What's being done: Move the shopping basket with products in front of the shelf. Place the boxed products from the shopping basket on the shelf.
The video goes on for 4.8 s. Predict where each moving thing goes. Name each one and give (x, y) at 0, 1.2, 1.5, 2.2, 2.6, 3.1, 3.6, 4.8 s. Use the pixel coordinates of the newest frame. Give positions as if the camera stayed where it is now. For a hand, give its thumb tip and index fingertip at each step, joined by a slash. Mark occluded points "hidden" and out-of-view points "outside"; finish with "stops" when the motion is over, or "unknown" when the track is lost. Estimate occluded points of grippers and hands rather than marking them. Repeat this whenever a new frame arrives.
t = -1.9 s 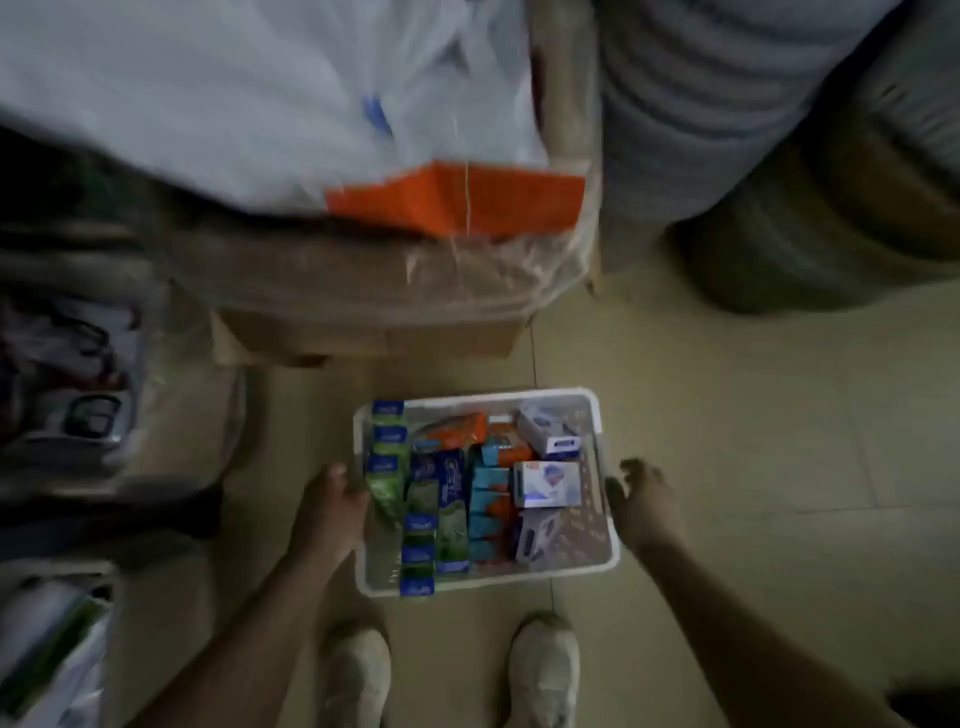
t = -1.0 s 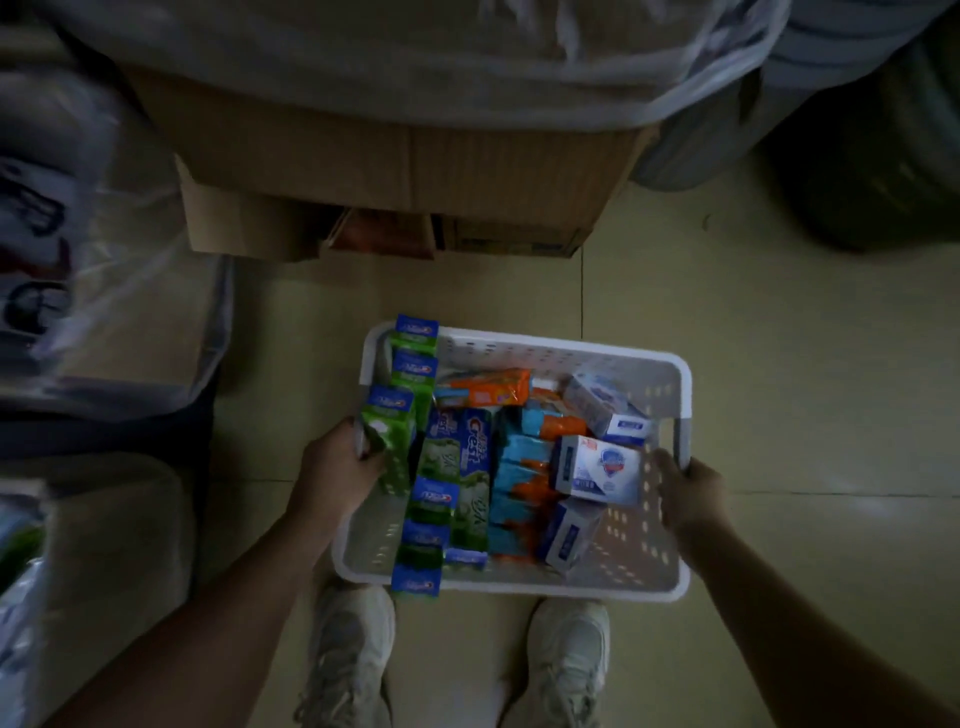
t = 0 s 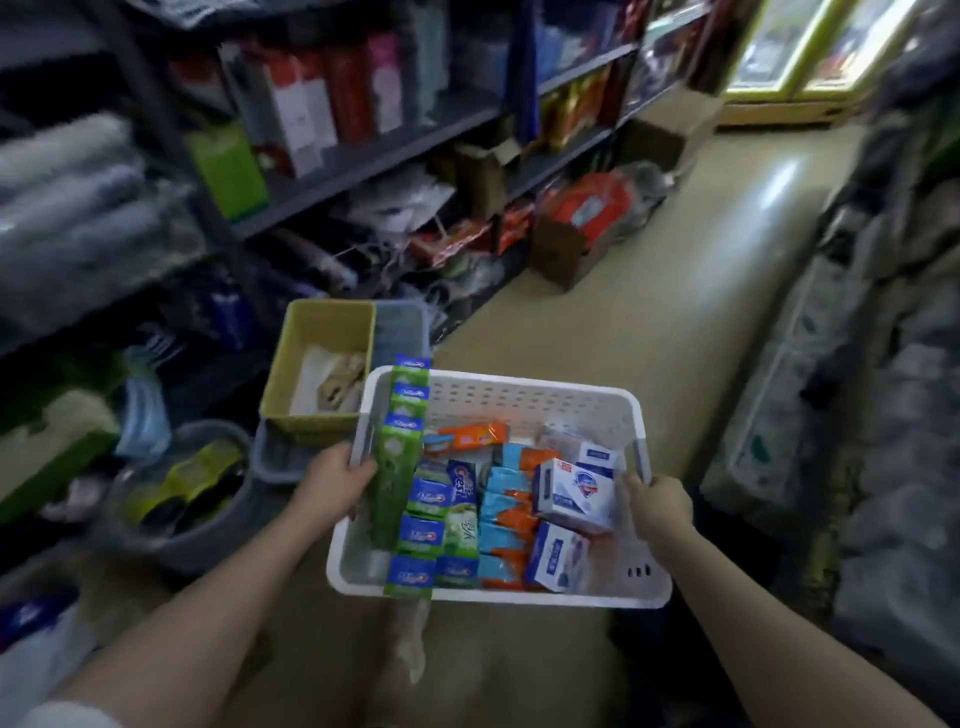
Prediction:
white plastic shopping basket: (499, 492) (734, 149) (759, 109) (783, 64) (749, 54) (707, 80) (699, 83) (699, 84)
white Safeguard soap box: (578, 494) (578, 494) (578, 494) (578, 494) (578, 494) (578, 494) (578, 494) (717, 38)
white Safeguard soap box: (558, 557) (558, 557) (558, 557) (558, 557) (558, 557) (558, 557) (558, 557) (715, 59)
left hand: (372, 461)/(367, 474) (679, 120)/(679, 122) (709, 86)/(710, 85) (737, 58)/(742, 58) (711, 56)/(716, 53) (688, 90)/(695, 84) (685, 91)/(687, 88) (717, 58)/(707, 60)
right hand: (624, 472)/(623, 491) (797, 163)/(792, 168) (816, 120)/(812, 124) (824, 62)/(820, 68) (775, 48)/(777, 51) (714, 76)/(718, 72) (702, 72)/(701, 78) (726, 39)/(715, 32)

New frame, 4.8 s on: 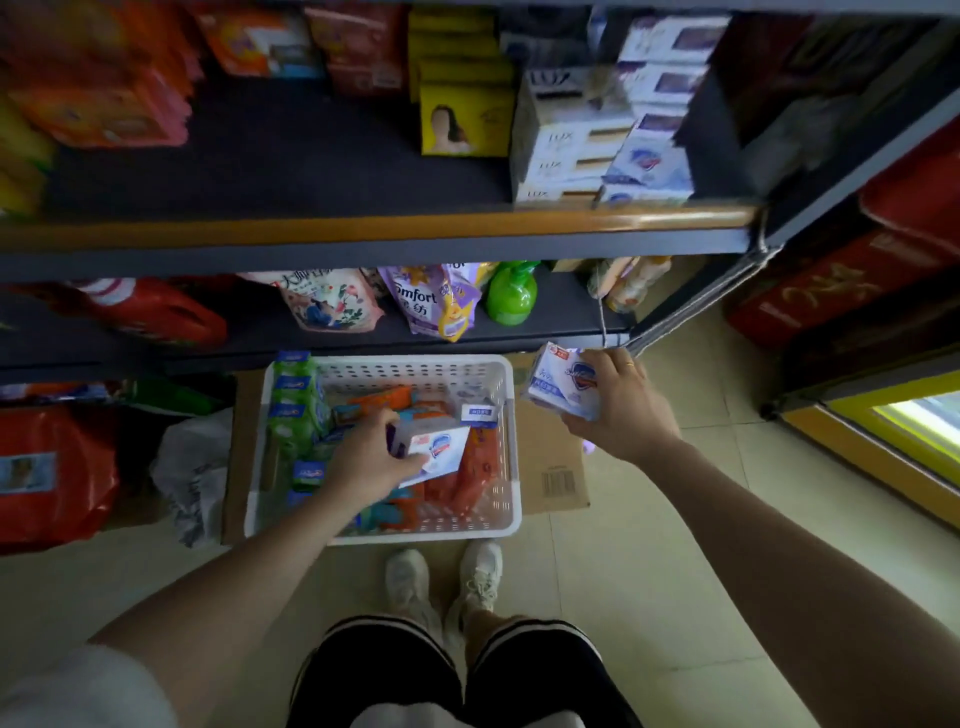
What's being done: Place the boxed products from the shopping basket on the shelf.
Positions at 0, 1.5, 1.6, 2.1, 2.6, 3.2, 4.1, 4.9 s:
white Safeguard soap box: (566, 380) (650, 167) stops
white Safeguard soap box: (435, 449) (692, 127) (673, 117) (657, 125) stops
white and purple soap box: (475, 407) (475, 407) (475, 407) (475, 407) (463, 391) (551, 333) (664, 90) (695, 56)
orange and blue soap pack: (427, 411) (427, 411) (427, 411) (427, 411) (428, 422) (435, 384) (590, 220) (567, 217)
left hand: (422, 457)/(399, 431) (570, 260)/(553, 250) (537, 290)/(522, 285) (428, 446)/(408, 425) (433, 426)/(411, 389) (446, 375)/(409, 368) (609, 224)/(570, 187) (567, 212)/(546, 191)
right hand: (562, 416)/(580, 353) (704, 173)/(715, 103) (683, 162)/(690, 101) (528, 379)/(510, 358) (473, 411)/(459, 381) (558, 339)/(574, 313) (703, 148)/(693, 78) (647, 124)/(659, 80)

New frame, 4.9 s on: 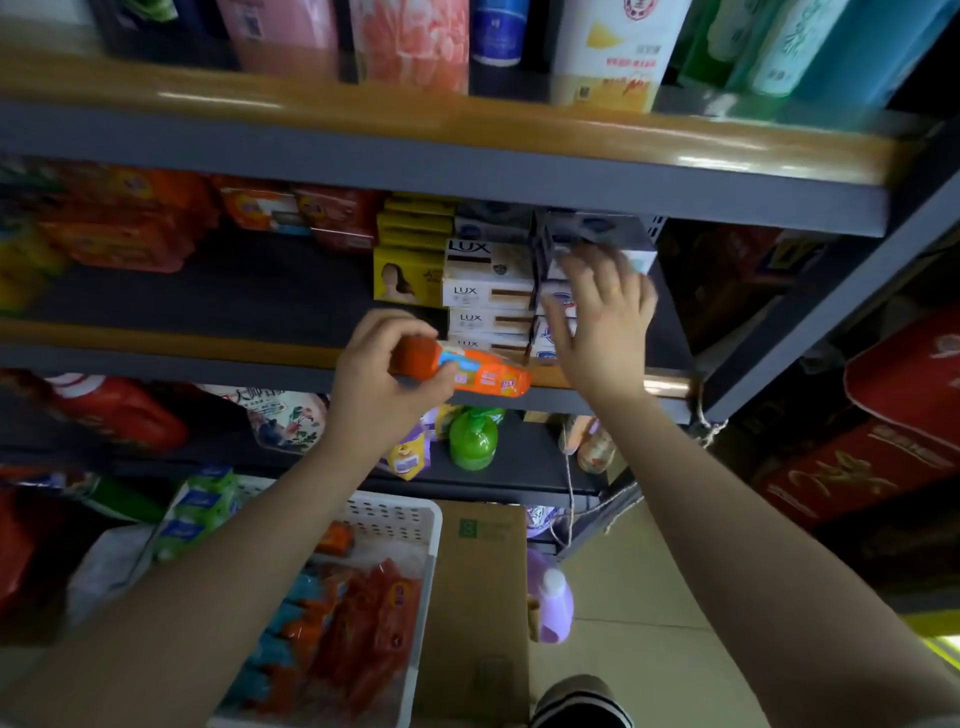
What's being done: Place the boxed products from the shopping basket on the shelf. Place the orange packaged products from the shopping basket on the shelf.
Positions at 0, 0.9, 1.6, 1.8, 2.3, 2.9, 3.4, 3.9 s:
white and purple soap box: (594, 248) (567, 254) stops
orange and blue soap pack: (465, 368) (237, 318) (252, 222) (256, 251) stops
orange and blue soap pack: (333, 537) (333, 537) (333, 537) (333, 537) (333, 537) (324, 531) (333, 548) (219, 402)
orange and blue soap pack: (307, 588) (307, 588) (307, 588) (307, 588) (307, 588) (335, 564) (372, 530) (306, 447)
left hand: (451, 363)/(439, 342) (175, 341)/(173, 276) (152, 326)/(141, 300) (122, 360)/(132, 337) (209, 544)/(225, 526) (275, 532)/(299, 510) (291, 532)/(305, 516) (163, 408)/(161, 374)
right hand: (546, 296)/(562, 263) (246, 323)/(252, 299) (279, 228)/(281, 191) (216, 287)/(233, 283) (291, 616)/(318, 561) (342, 548)/(353, 516) (397, 519)/(402, 514) (322, 423)/(313, 425)

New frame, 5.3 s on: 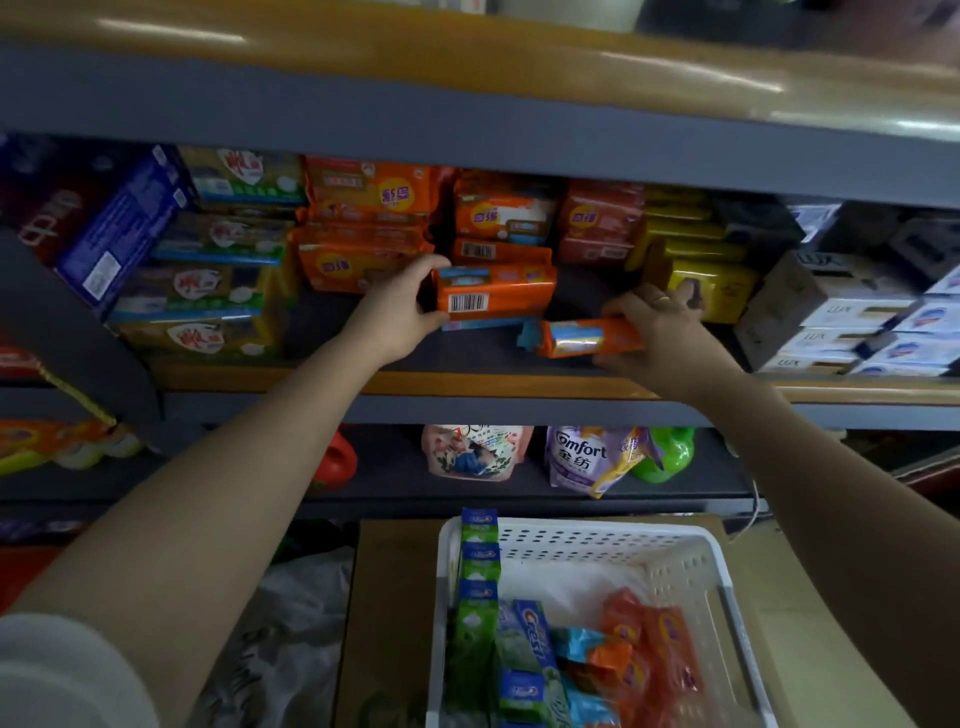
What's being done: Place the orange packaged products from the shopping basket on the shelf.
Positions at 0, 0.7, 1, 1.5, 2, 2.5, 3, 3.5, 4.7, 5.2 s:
orange and blue soap pack: (502, 254) (502, 254) (502, 254) (502, 254) (502, 254) (502, 254) (494, 250) (516, 242) (505, 227) (509, 233)
orange and blue soap pack: (495, 291) (500, 316) (457, 298) (490, 292) (472, 282) (457, 281) (480, 278) (492, 279) (505, 246) (508, 245)
orange and blue soap pack: (582, 336) (594, 349) (597, 320) (615, 300) (502, 322) (502, 323) (500, 321) (498, 322) (506, 271) (508, 276)
left hand: (445, 315)/(450, 262) (483, 307)/(439, 283) (437, 337)/(416, 268) (459, 314)/(442, 260) (422, 316)/(428, 265) (494, 272)/(510, 238) (479, 341)/(432, 261) (471, 346)/(446, 264) (475, 275)/(449, 273) (574, 567)/(575, 554)
right hand: (600, 354)/(605, 313) (598, 321)/(601, 339) (614, 332)/(619, 309) (627, 304)/(643, 252) (529, 319)/(526, 275) (543, 315)/(546, 282) (536, 283)/(529, 243) (540, 285)/(540, 247) (510, 283)/(529, 240) (649, 650)/(631, 620)

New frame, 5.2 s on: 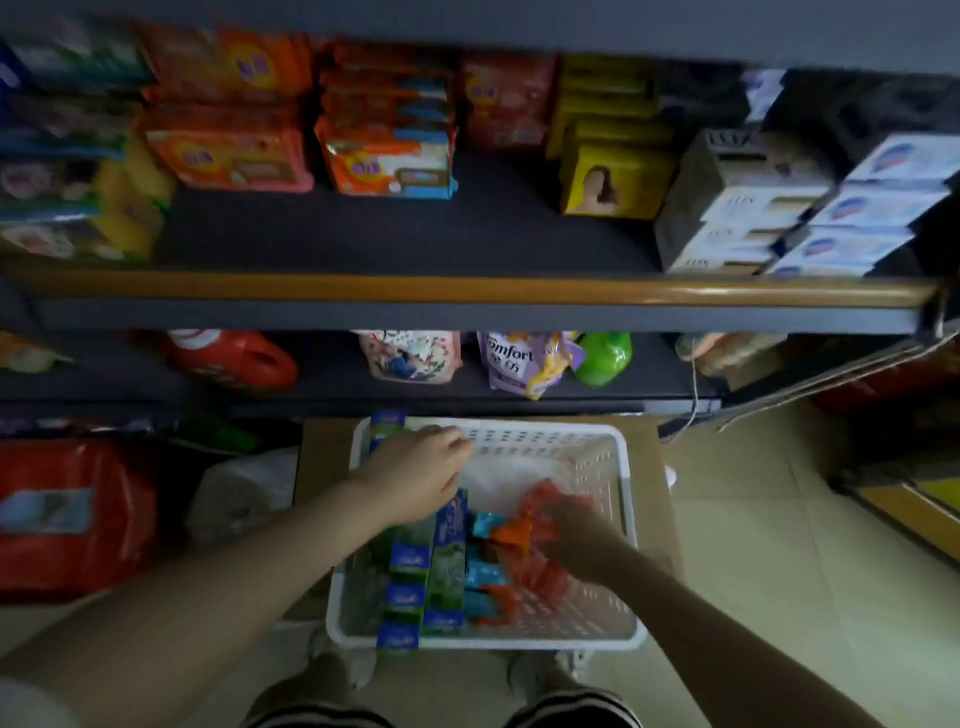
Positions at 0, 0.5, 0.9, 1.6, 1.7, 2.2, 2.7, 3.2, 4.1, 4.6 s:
orange and blue soap pack: (502, 528) (502, 528) (499, 497) (613, 449) (623, 446) (505, 301) (429, 212) (487, 249) (448, 232) (390, 217)
orange and blue soap pack: (492, 570) (492, 570) (495, 541) (508, 508) (503, 480) (347, 196) (369, 228) (338, 236) (407, 191) (384, 186)
left hand: (460, 464)/(468, 452) (483, 554)/(481, 537) (469, 551)/(470, 519) (514, 522)/(497, 491) (512, 489)/(492, 467) (355, 227)/(337, 157) (391, 262)/(379, 197) (346, 189)/(309, 219) (358, 194)/(336, 165) (373, 369)/(395, 356)
right hand: (536, 532)/(529, 508) (545, 489)/(536, 480) (500, 504)/(504, 482) (632, 442)/(633, 441) (652, 417)/(636, 418) (503, 278)/(510, 257) (466, 217)/(408, 152) (512, 204)/(524, 210) (470, 244)/(492, 204) (506, 321)/(522, 308)

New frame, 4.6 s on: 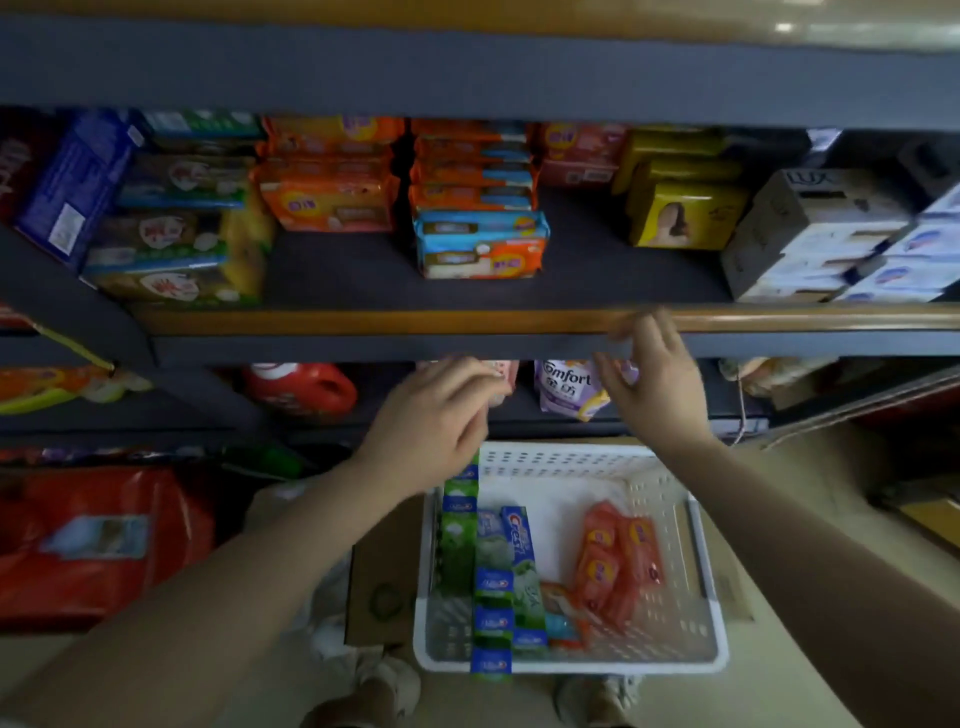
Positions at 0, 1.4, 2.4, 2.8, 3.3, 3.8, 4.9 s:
orange and blue soap pack: (482, 257) (482, 257) (482, 257) (452, 249) (485, 204) (540, 224) (475, 244)
orange and blue soap pack: (480, 227) (480, 227) (450, 223) (446, 222) (446, 222) (446, 222) (475, 221)
orange and blue soap pack: (566, 618) (563, 461) (475, 284) (476, 289) (475, 277) (486, 281) (471, 267)
left hand: (481, 399)/(499, 386) (503, 438)/(520, 457) (446, 272)/(417, 247) (401, 277)/(390, 259) (434, 289)/(414, 255) (439, 260)/(424, 238) (465, 292)/(447, 225)
right hand: (597, 350)/(611, 338) (609, 491)/(579, 455) (480, 223)/(472, 218) (444, 245)/(407, 212) (475, 204)/(487, 148) (581, 243)/(590, 225) (491, 287)/(530, 184)

